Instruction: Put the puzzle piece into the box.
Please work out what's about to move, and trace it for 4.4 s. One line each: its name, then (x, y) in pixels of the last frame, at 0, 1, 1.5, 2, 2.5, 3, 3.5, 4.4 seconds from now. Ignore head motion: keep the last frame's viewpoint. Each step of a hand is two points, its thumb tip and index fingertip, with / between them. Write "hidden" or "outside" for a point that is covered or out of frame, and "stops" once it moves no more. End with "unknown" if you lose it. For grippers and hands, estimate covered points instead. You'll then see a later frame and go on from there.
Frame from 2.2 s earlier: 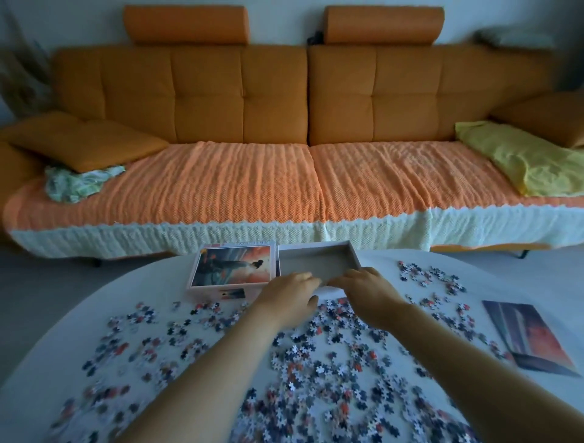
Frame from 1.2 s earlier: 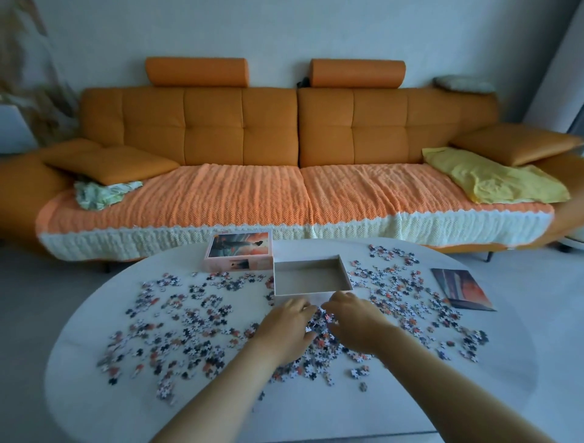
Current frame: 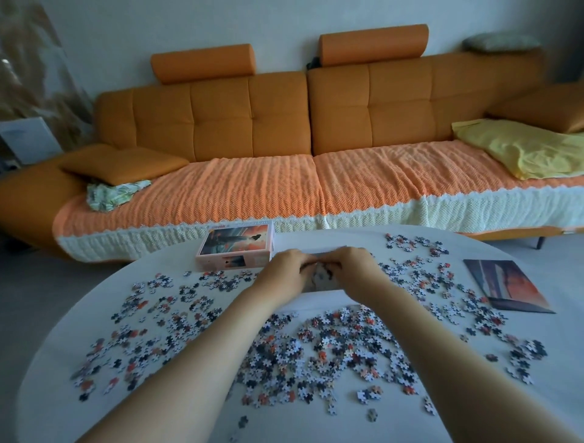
handful of puzzle pieces: hidden (303, 341) (312, 334) (306, 302) (307, 280) hidden hidden hidden
handful of puzzle pieces: hidden hidden hidden hidden hidden hidden (317, 339) (301, 339)
left hand: (313, 264)/(327, 260) (296, 337)/(303, 311) (306, 338)/(314, 311) (300, 306)/(305, 297) (299, 274)/(303, 267) (289, 298)/(295, 293) (311, 339)/(319, 315) (297, 346)/(303, 318)
right hand: (330, 263)/(313, 263) (332, 331)/(306, 323) (315, 345)/(311, 323) (318, 308)/(312, 307) (314, 274)/(308, 271) (309, 297)/(305, 302) (339, 339)/(316, 329) (301, 354)/(298, 332)

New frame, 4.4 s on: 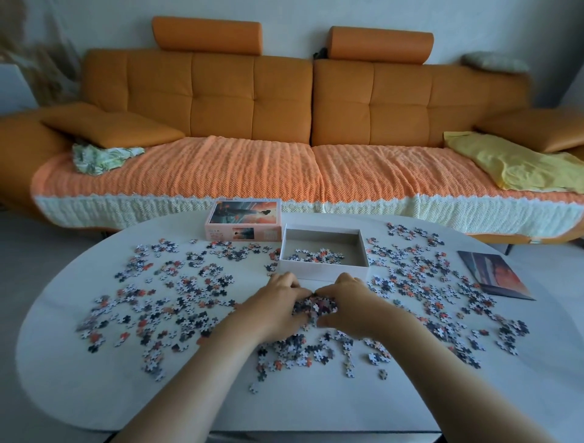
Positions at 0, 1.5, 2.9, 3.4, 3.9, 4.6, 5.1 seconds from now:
handful of puzzle pieces: hidden hidden (308, 304) (307, 286) (311, 240) hidden hidden
left hand: (312, 313)/(316, 289) (312, 272)/(316, 269) (306, 310)/(314, 293) (305, 292)/(305, 286) (311, 241)/(313, 231) (291, 242)/(297, 240) (306, 269)/(301, 270)
right hand: (316, 320)/(312, 301) (329, 243)/(321, 240) (309, 315)/(307, 303) (313, 292)/(310, 290) (321, 239)/(312, 238) (310, 257)/(303, 258) (315, 273)/(313, 275)

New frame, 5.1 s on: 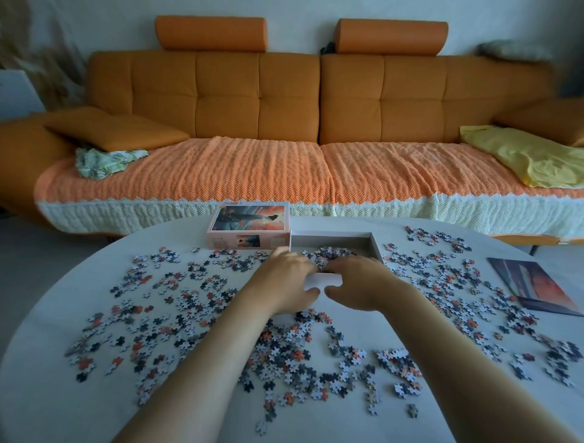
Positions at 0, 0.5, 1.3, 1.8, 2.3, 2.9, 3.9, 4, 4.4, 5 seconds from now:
handful of puzzle pieces: hidden hidden (307, 365) (298, 338) (303, 326) (325, 255) hidden hidden hidden hidden
handful of puzzle pieces: hidden hidden hidden hidden hidden hidden (311, 332) (312, 334) (313, 348) (306, 328)
left hand: (319, 283)/(313, 283) (283, 275)/(286, 268) (292, 420)/(294, 329) (304, 354)/(296, 303) (295, 328)/(302, 318) (313, 253)/(317, 246) (309, 332)/(308, 298) (313, 346)/(313, 310) (312, 374)/(309, 308) (304, 337)/(309, 314)
right hand: (329, 288)/(327, 289) (318, 284)/(300, 282) (345, 403)/(326, 333) (294, 357)/(304, 305) (309, 331)/(305, 325) (345, 253)/(340, 252) (320, 332)/(309, 303) (317, 346)/(302, 317) (335, 370)/(319, 324) (308, 344)/(305, 321)

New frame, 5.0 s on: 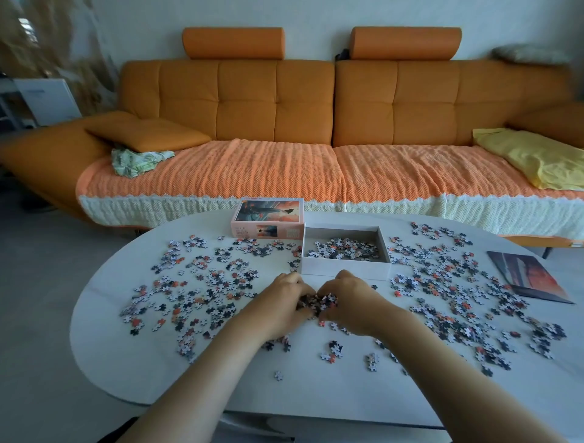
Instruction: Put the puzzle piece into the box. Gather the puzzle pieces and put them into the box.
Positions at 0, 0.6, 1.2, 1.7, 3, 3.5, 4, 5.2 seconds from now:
handful of puzzle pieces: (317, 302) (320, 283) (330, 248) hidden hidden hidden hidden hidden
handful of puzzle pieces: hidden hidden hidden (317, 302) (320, 260) (332, 248) hidden hidden
pile of puzzle pieces: hidden hidden hidden hidden hidden hidden (214, 301) (218, 328)
left hand: (314, 309)/(319, 291) (319, 285)/(318, 285) (326, 251)/(323, 237) (314, 313)/(318, 278) (326, 267)/(320, 260) (326, 246)/(329, 240) (302, 271)/(302, 244) (228, 354)/(220, 292)
right hand: (318, 315)/(316, 297) (327, 287)/(325, 286) (342, 244)/(335, 242) (324, 318)/(324, 285) (323, 268)/(324, 264) (343, 239)/(332, 239) (324, 259)/(311, 256) (229, 329)/(235, 300)

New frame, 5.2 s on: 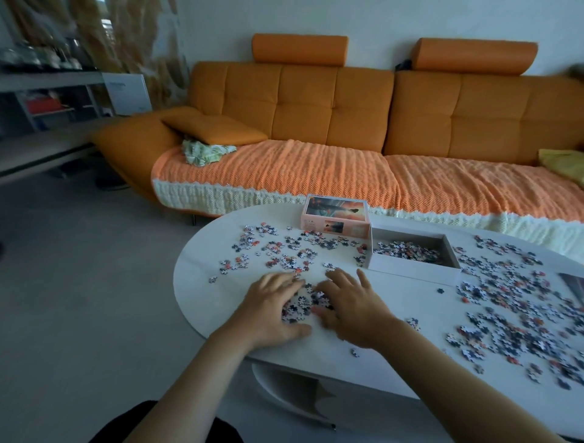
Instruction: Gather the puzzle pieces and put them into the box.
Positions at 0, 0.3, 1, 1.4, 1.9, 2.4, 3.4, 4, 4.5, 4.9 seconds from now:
pile of puzzle pieces: (304, 303) (322, 304) (415, 306) (411, 301) (403, 312) stops
handful of puzzle pieces: hidden hidden hidden hidden hidden hidden (396, 296) (398, 256) hidden hidden
left hand: (314, 326)/(303, 273) (334, 333)/(318, 273) (423, 327)/(403, 278) (424, 318)/(407, 274) (403, 266)/(402, 244) (387, 274)/(384, 255) (387, 295)/(395, 290) (396, 249)/(400, 245) (382, 258)/(379, 250) (388, 274)/(375, 275)
right hand: (314, 306)/(315, 282) (327, 321)/(325, 284) (420, 323)/(427, 289) (421, 294)/(418, 282) (435, 270)/(422, 262) (411, 274)/(400, 262) (410, 302)/(401, 298) (403, 260)/(400, 244) (386, 267)/(382, 266) (396, 275)/(399, 274)

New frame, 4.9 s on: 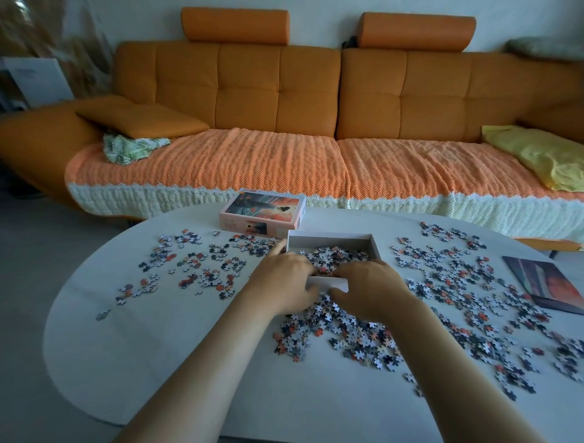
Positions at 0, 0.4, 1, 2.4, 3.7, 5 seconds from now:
handful of puzzle pieces: hidden hidden (312, 323) (328, 255) hidden hidden
handful of puzzle pieces: hidden hidden hidden hidden (347, 327) (335, 313)
left hand: (319, 283)/(307, 284) (316, 280)/(320, 257) (302, 349)/(306, 295) (316, 257)/(322, 252) (348, 311)/(345, 290) (328, 319)/(335, 301)
right hand: (328, 284)/(334, 280) (331, 285)/(326, 260) (330, 326)/(312, 311) (339, 258)/(336, 250) (358, 292)/(342, 287) (338, 324)/(334, 301)

